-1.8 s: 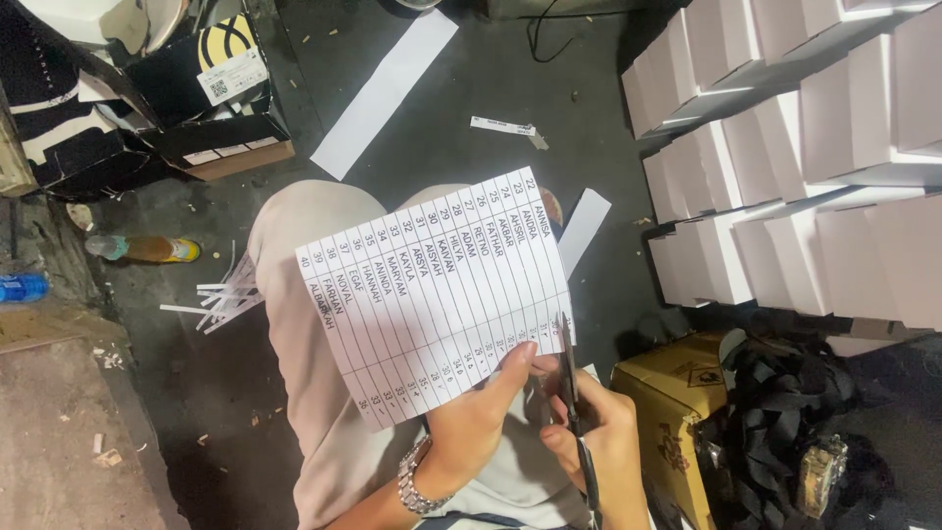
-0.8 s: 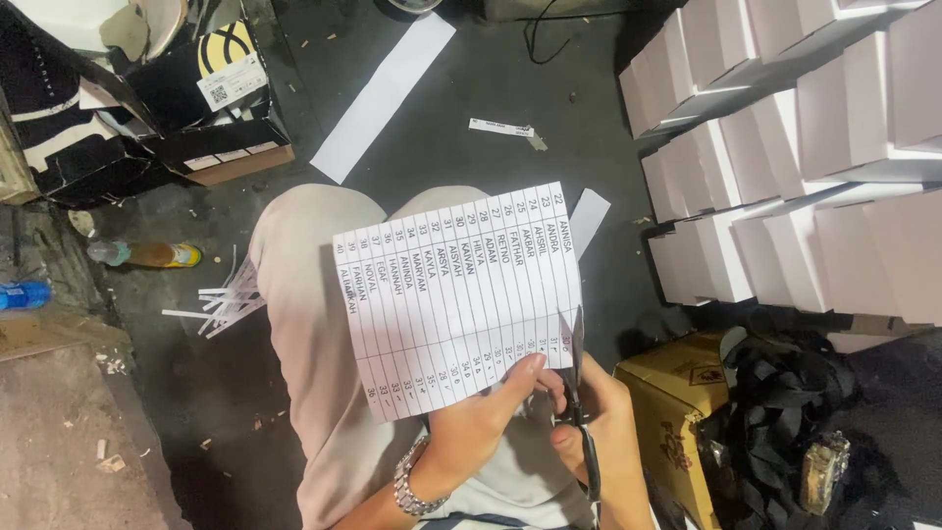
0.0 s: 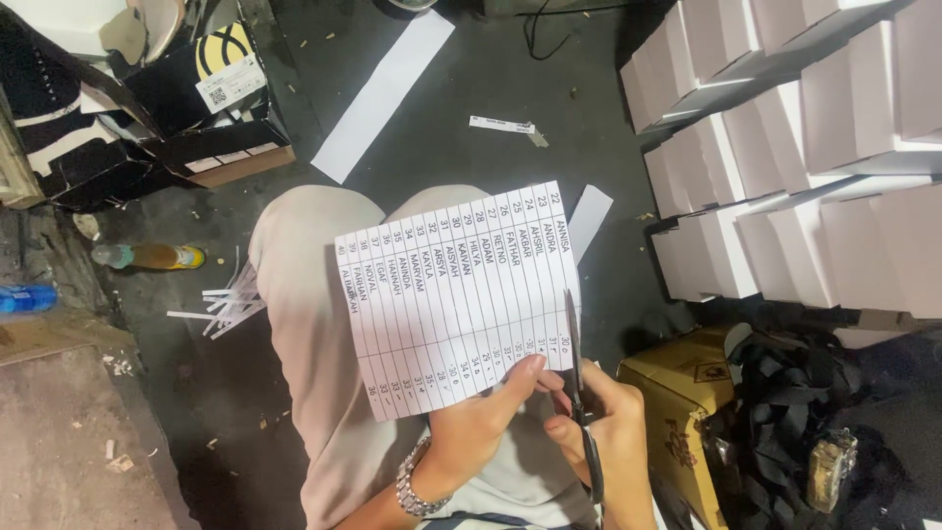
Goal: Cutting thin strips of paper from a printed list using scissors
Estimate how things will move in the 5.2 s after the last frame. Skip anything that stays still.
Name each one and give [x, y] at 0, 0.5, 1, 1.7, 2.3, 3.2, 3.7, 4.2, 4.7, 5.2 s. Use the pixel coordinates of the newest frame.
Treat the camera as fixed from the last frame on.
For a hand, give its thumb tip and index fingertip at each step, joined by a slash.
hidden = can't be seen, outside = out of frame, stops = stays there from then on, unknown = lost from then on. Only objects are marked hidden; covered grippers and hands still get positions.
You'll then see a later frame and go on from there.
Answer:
printed name list sheet: [458, 300] [458, 302] [466, 314] [467, 313] [471, 319] [472, 316] [474, 322] stops
black scissors: [578, 386] [574, 384] [577, 389] [575, 381] [582, 369] [578, 365] [582, 355] [581, 354] [591, 338] [591, 335]
left hand: [540, 362]/[557, 381] [527, 348]/[550, 369] [529, 359]/[549, 376] [530, 359]/[541, 363] [524, 367]/[496, 313] [519, 364]/[496, 312] [523, 369]/[486, 313] [521, 366]/[494, 313] [525, 371]/[496, 313] [524, 370]/[510, 333]
right hand: [551, 426]/[567, 419] [547, 427]/[534, 377] [557, 428]/[526, 344] [544, 416]/[556, 404] [555, 417]/[531, 348] [540, 405]/[543, 371] [549, 396]/[539, 341] [539, 390]/[539, 354] [552, 386]/[596, 298] [551, 375]/[558, 327]

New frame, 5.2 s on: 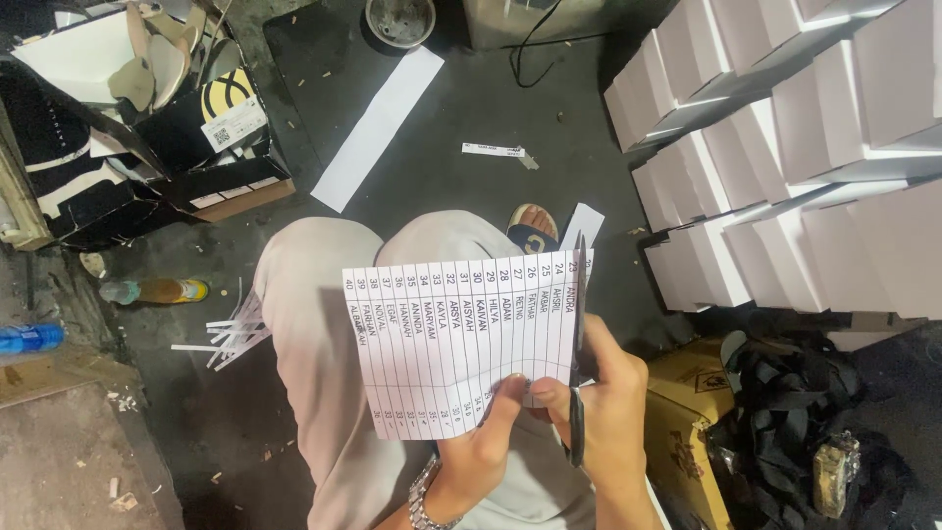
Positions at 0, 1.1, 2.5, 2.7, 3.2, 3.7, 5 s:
printed name list sheet: [468, 343] [402, 332] [402, 332] [402, 332] [461, 340] [421, 402] [370, 364]
black scissors: [577, 347] [514, 489] [501, 465] [541, 401] [567, 348] [562, 367] [536, 464]
thin paper strip: [586, 302] [471, 432] hidden hidden hidden hidden hidden
left hand: [518, 385]/[502, 349] outside/[446, 458] [232, 384]/[228, 372] [300, 429]/[260, 393] [392, 439]/[335, 406] [486, 445]/[464, 403] [482, 415]/[486, 389]
right hand: [540, 387]/[547, 341] [494, 529]/[489, 519] [480, 464]/[476, 467] [502, 389]/[506, 360] [508, 359]/[513, 310] [499, 401]/[500, 345] [497, 504]/[502, 436]

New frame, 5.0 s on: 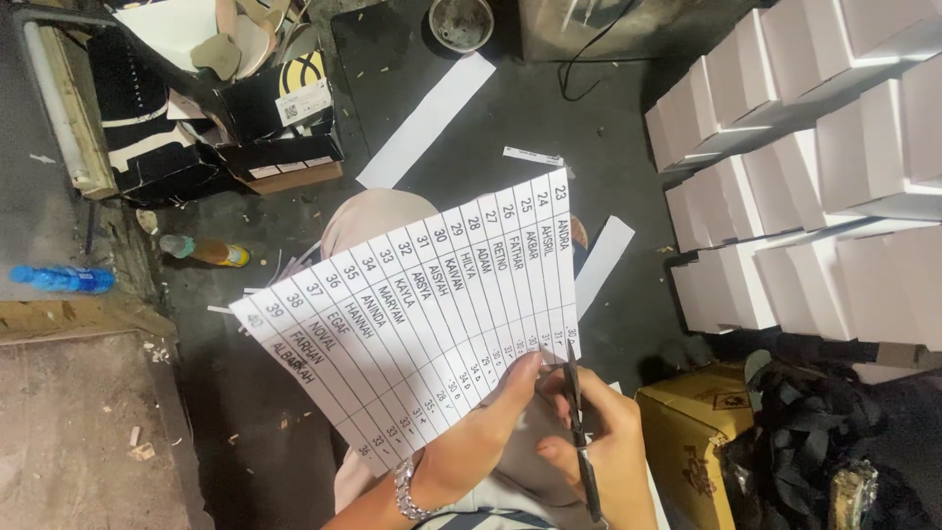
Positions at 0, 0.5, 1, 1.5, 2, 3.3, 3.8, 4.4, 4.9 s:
printed name list sheet: [434, 309] [437, 308] [436, 302] [436, 300] [448, 313] [446, 307] [460, 332] [463, 330] [465, 341]
black scissors: [578, 420] [577, 413] [574, 409] [573, 407] [577, 410] [576, 400] [580, 399] [580, 392] [582, 391]
left hand: [537, 363]/[538, 346] [535, 359]/[520, 333] [532, 350]/[526, 339] [530, 351]/[532, 352] [545, 366]/[555, 383] [534, 359]/[522, 332] [545, 367]/[557, 383] [547, 367]/[561, 385] [545, 371]/[545, 372]
right hand: [544, 444]/[542, 397] [542, 439]/[559, 425] [536, 427]/[562, 423] [536, 442]/[561, 418] [538, 442]/[553, 399] [533, 435]/[555, 403] [544, 441]/[555, 386] [540, 421]/[550, 382] [544, 432]/[554, 370]

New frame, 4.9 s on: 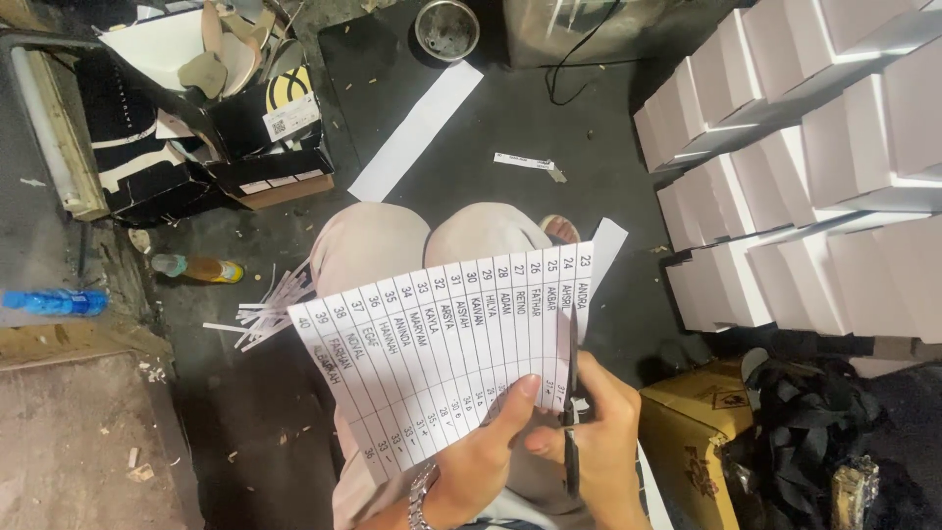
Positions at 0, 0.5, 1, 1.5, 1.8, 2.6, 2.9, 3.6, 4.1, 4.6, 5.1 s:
printed name list sheet: [453, 353] [452, 347] [452, 343] [454, 349] [455, 348] [465, 354] [465, 352] [474, 348] [466, 348] [467, 343] [466, 320]
black scissors: [571, 400] [570, 395] [569, 394] [571, 392] [571, 391] [582, 381] [580, 377] [586, 367] [587, 362] [592, 350] [618, 341]
thin paper strip: hidden hidden hidden hidden hidden hidden hidden hidden [594, 310] [605, 287] [615, 266]
left hand: [533, 381]/[534, 382] [531, 379]/[513, 343] [531, 376]/[523, 340] [534, 381]/[533, 346] [534, 382]/[524, 337] [540, 386]/[521, 340] [538, 385]/[516, 342] [543, 376]/[526, 339] [540, 385]/[540, 382] [541, 384]/[546, 376] [521, 378]/[524, 411]
right hand: [532, 444]/[544, 379] [526, 427]/[542, 379] [526, 422]/[543, 371] [527, 418]/[545, 374] [527, 415]/[545, 375] [544, 419]/[551, 368] [540, 412]/[548, 357] [545, 399]/[573, 381] [544, 405]/[639, 281] [552, 381]/[569, 302] [619, 383]/[585, 319]

